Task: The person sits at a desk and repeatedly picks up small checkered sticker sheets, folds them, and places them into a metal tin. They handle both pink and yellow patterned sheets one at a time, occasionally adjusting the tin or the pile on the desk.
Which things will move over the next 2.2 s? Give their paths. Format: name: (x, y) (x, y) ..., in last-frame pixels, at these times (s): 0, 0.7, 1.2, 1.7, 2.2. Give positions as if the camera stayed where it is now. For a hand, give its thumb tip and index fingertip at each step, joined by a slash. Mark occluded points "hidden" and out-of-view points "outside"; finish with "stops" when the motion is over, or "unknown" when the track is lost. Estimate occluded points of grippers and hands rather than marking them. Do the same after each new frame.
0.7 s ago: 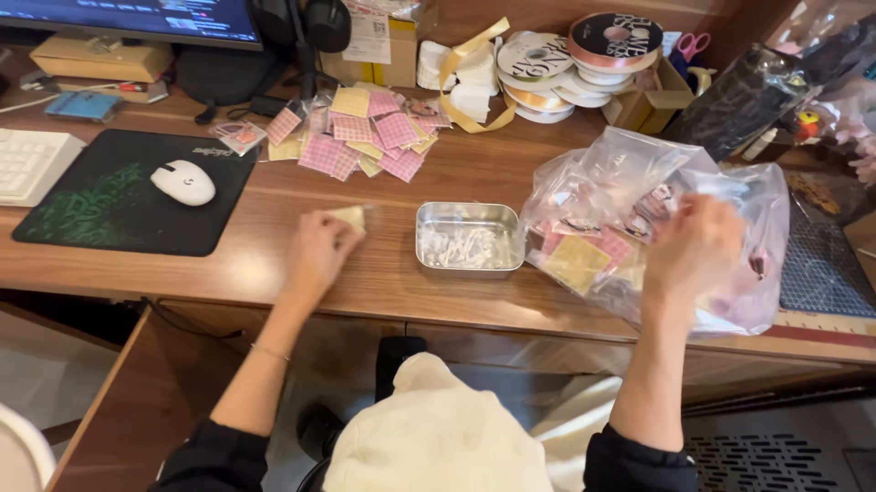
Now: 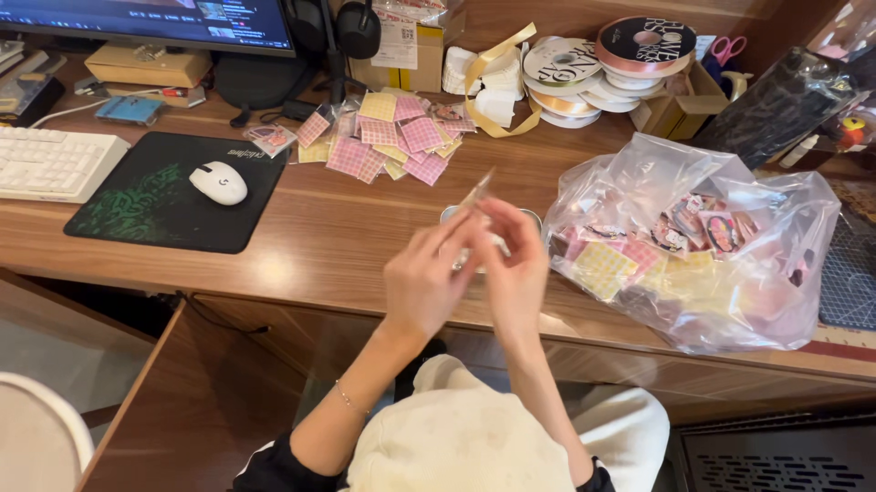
yellow checkered sheet in clear sleeve: (474, 195) (506, 266) (527, 278) (597, 271) (552, 271)
left hand: (478, 245)/(475, 224) (504, 235)/(507, 237) (512, 246)/(519, 244) (459, 226)/(455, 223) (443, 226)/(440, 221)
right hand: (477, 228)/(491, 196) (518, 246)/(507, 237) (529, 254)/(518, 251) (643, 243)/(635, 229) (584, 239)/(579, 223)

